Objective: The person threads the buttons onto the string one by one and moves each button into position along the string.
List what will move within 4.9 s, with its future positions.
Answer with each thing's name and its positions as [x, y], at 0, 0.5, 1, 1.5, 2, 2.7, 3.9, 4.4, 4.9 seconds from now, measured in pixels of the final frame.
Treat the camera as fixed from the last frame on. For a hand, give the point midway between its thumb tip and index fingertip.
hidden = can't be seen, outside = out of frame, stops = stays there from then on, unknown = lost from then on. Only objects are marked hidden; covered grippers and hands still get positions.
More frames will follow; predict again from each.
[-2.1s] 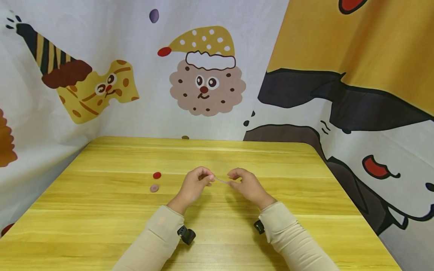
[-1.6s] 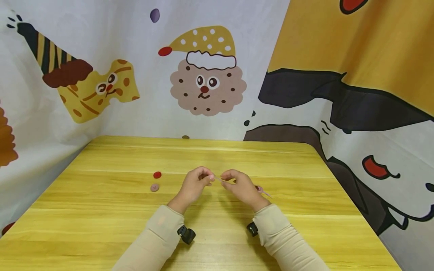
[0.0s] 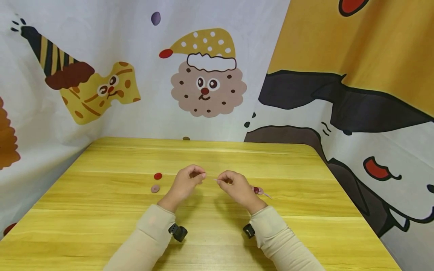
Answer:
pink button: [155, 189] [155, 189] [155, 189] [155, 189] [155, 189] [155, 189] [155, 188] [156, 185] [163, 177]
left hand: [207, 175] [190, 169] [176, 171] [165, 179] [158, 185] [157, 190] [158, 191] [158, 188] [166, 180]

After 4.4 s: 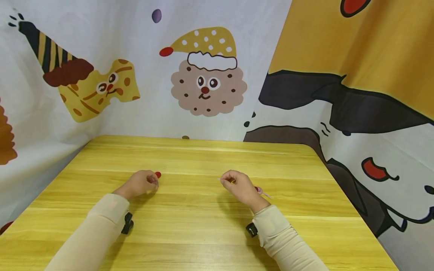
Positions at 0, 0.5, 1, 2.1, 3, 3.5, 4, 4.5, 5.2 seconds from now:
pink button: [155, 184] [162, 177] [173, 172] [203, 174] [214, 177] [216, 179] stops
left hand: [157, 187] [165, 179] [175, 174] [206, 176] [217, 179] [219, 180] stops

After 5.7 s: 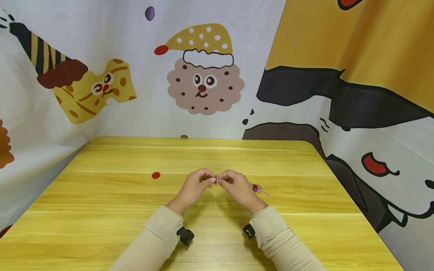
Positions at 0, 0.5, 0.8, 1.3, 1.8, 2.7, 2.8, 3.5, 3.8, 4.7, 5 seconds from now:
pink button: [216, 179] [216, 179] [216, 178] [216, 180] [216, 181] [220, 180] [220, 180] [226, 179] [229, 178] [237, 179] [238, 179]
pink string with threaded buttons: [254, 187] [253, 187] [252, 187] [251, 186] [252, 186] [256, 188] [256, 188] [219, 177] [221, 178] [226, 178] [227, 178]
right hand: [218, 182] [217, 182] [218, 181] [216, 181] [214, 182] [220, 182] [220, 182] [226, 182] [229, 182] [237, 181] [238, 182]

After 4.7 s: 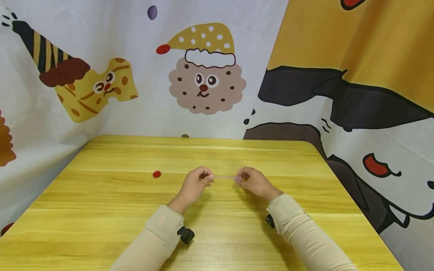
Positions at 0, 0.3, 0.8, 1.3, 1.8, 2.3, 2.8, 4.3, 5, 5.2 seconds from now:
pink string with threaded buttons: [227, 178] [228, 178] [229, 179] [229, 180] [229, 181] [229, 183] [230, 184] [252, 186] stops
right hand: [238, 181] [239, 181] [241, 183] [241, 185] [241, 187] [240, 187] [232, 182] [218, 181] stops

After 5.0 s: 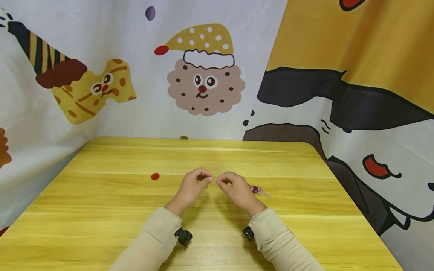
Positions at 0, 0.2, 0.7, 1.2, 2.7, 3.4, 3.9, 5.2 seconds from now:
red button: [155, 176] [155, 176] [155, 176] [155, 176] [155, 176] [156, 175] [156, 175] [167, 164]
left hand: [213, 178] [209, 174] [193, 166] [176, 165] [159, 174] [157, 177] [158, 178] [169, 164]

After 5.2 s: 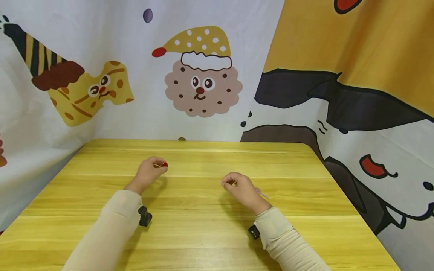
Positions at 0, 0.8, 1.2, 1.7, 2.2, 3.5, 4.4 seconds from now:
red button: [165, 165] [181, 167] [189, 169] [200, 174] [209, 178] [215, 181] [215, 182]
left hand: [167, 166] [183, 169] [192, 171] [205, 176] [212, 180] [218, 184] [219, 184]

